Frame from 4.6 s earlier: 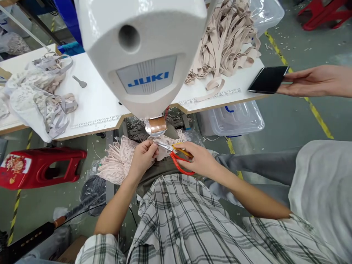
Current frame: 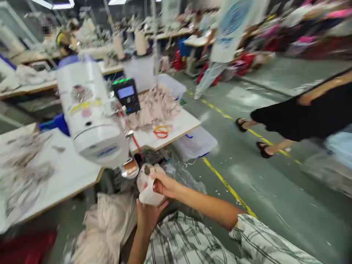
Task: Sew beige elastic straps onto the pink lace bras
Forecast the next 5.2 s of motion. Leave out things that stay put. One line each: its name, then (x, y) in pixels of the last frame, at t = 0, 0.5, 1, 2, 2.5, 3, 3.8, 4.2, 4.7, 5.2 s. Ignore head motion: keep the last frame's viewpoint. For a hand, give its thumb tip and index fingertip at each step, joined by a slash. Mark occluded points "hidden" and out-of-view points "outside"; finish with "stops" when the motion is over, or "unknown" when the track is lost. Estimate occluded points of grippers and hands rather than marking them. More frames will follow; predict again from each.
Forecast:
pink lace bra: (150, 187) (128, 184) (129, 180) (128, 179) (129, 179) (131, 177) (130, 178) (129, 180) (129, 179) (145, 184)
left hand: (135, 198)/(150, 183) (142, 202)/(125, 181) (140, 188)/(132, 174) (135, 185)/(129, 173) (134, 185)/(128, 172) (135, 185)/(128, 172) (134, 186)/(126, 174) (133, 187)/(125, 174) (134, 188)/(120, 173) (161, 209)/(149, 187)
right hand: (147, 176)/(150, 182) (134, 171)/(135, 172) (131, 158)/(130, 158) (127, 155)/(129, 158) (126, 155)/(127, 157) (127, 155)/(127, 157) (141, 159)/(140, 160) (144, 166)/(143, 168) (138, 170)/(139, 167) (147, 177)/(144, 178)

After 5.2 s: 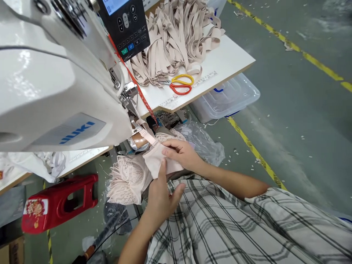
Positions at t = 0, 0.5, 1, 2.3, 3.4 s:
pink lace bra: (159, 158) (158, 158) (152, 166) (195, 145) (135, 175)
left hand: (179, 183)/(164, 162) (158, 177)/(159, 178) (151, 185)/(156, 192) (162, 157)/(158, 149) (123, 174)/(120, 171)
right hand: (161, 151)/(158, 150) (164, 172)/(166, 172) (161, 179)/(160, 180) unknown

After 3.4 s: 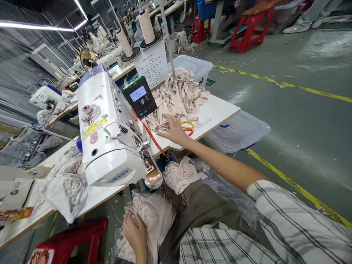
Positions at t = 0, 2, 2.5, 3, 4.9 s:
right hand: (158, 135)/(160, 119) (144, 96)/(144, 95) (141, 100)/(144, 95) (140, 101)/(144, 96) (138, 99)/(143, 95)

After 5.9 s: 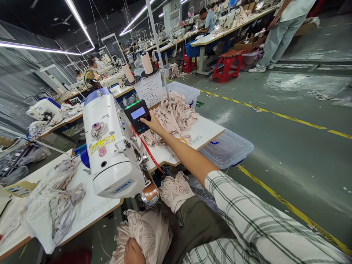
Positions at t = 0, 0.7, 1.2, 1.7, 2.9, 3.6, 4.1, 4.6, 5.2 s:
pink lace bra: (148, 233) (149, 234) (149, 234) (149, 235) (136, 245) stops
pink lace bra: (176, 191) (176, 191) (176, 191) (176, 191) (176, 191) outside (198, 235) (191, 235) (180, 229)
beige elastic strap: hidden hidden hidden hidden hidden hidden (176, 125) (174, 128) (169, 191)
right hand: (141, 118)/(144, 114) (141, 127)/(146, 113) (140, 123)/(146, 114) (139, 123)/(146, 114) (169, 185)/(169, 179) (195, 263)/outside (174, 128)/(177, 126) (170, 129)/(174, 131) (167, 193)/(168, 192)

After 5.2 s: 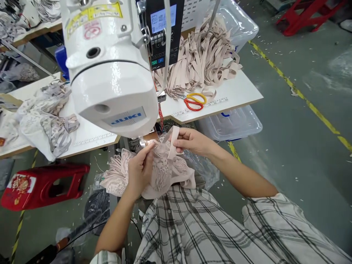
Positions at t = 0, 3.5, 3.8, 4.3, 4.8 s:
left hand: (151, 153)/(153, 143) (147, 142)/(152, 139) stops

